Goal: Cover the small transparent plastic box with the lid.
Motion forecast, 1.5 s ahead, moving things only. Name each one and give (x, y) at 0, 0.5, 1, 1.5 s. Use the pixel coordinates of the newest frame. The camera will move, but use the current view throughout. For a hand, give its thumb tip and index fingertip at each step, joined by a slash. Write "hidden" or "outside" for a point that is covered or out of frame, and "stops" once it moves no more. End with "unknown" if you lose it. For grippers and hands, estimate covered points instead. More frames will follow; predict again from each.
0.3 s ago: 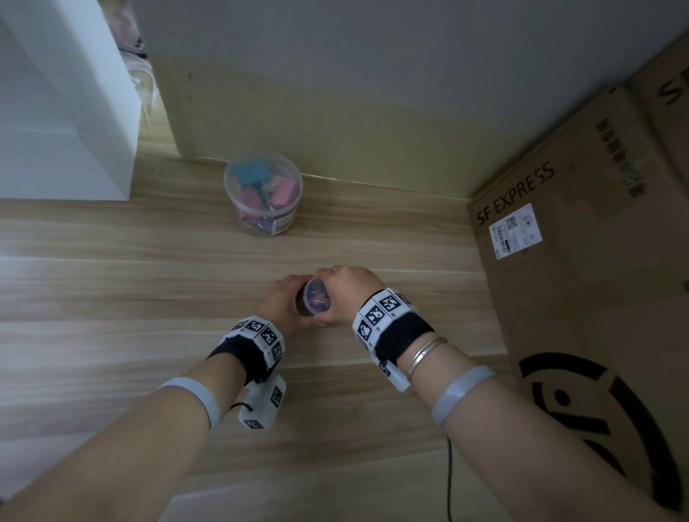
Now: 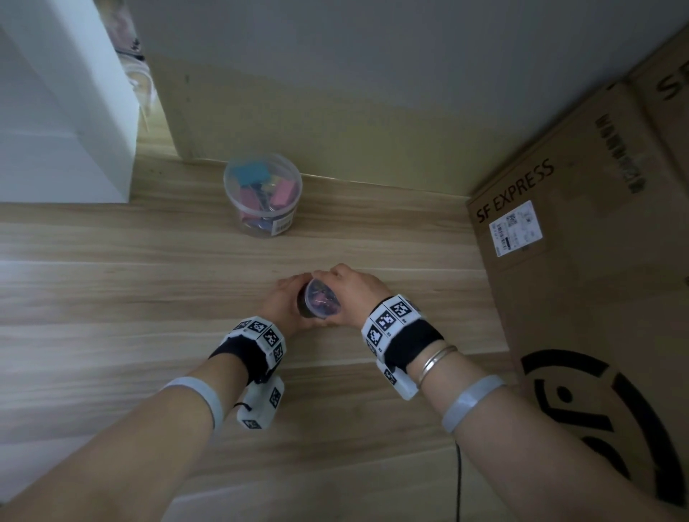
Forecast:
small round transparent lid: (322, 297) (321, 292) (322, 295) (330, 268)
small transparent plastic box of colorful clips: (312, 301) (312, 298) (314, 300) (325, 273)
left hand: (331, 322)/(316, 286) (326, 321)/(313, 280) (329, 319)/(315, 283) (323, 298)/(313, 265)
right hand: (323, 319)/(315, 271) (304, 312)/(321, 260) (319, 312)/(324, 273) (315, 284)/(337, 252)

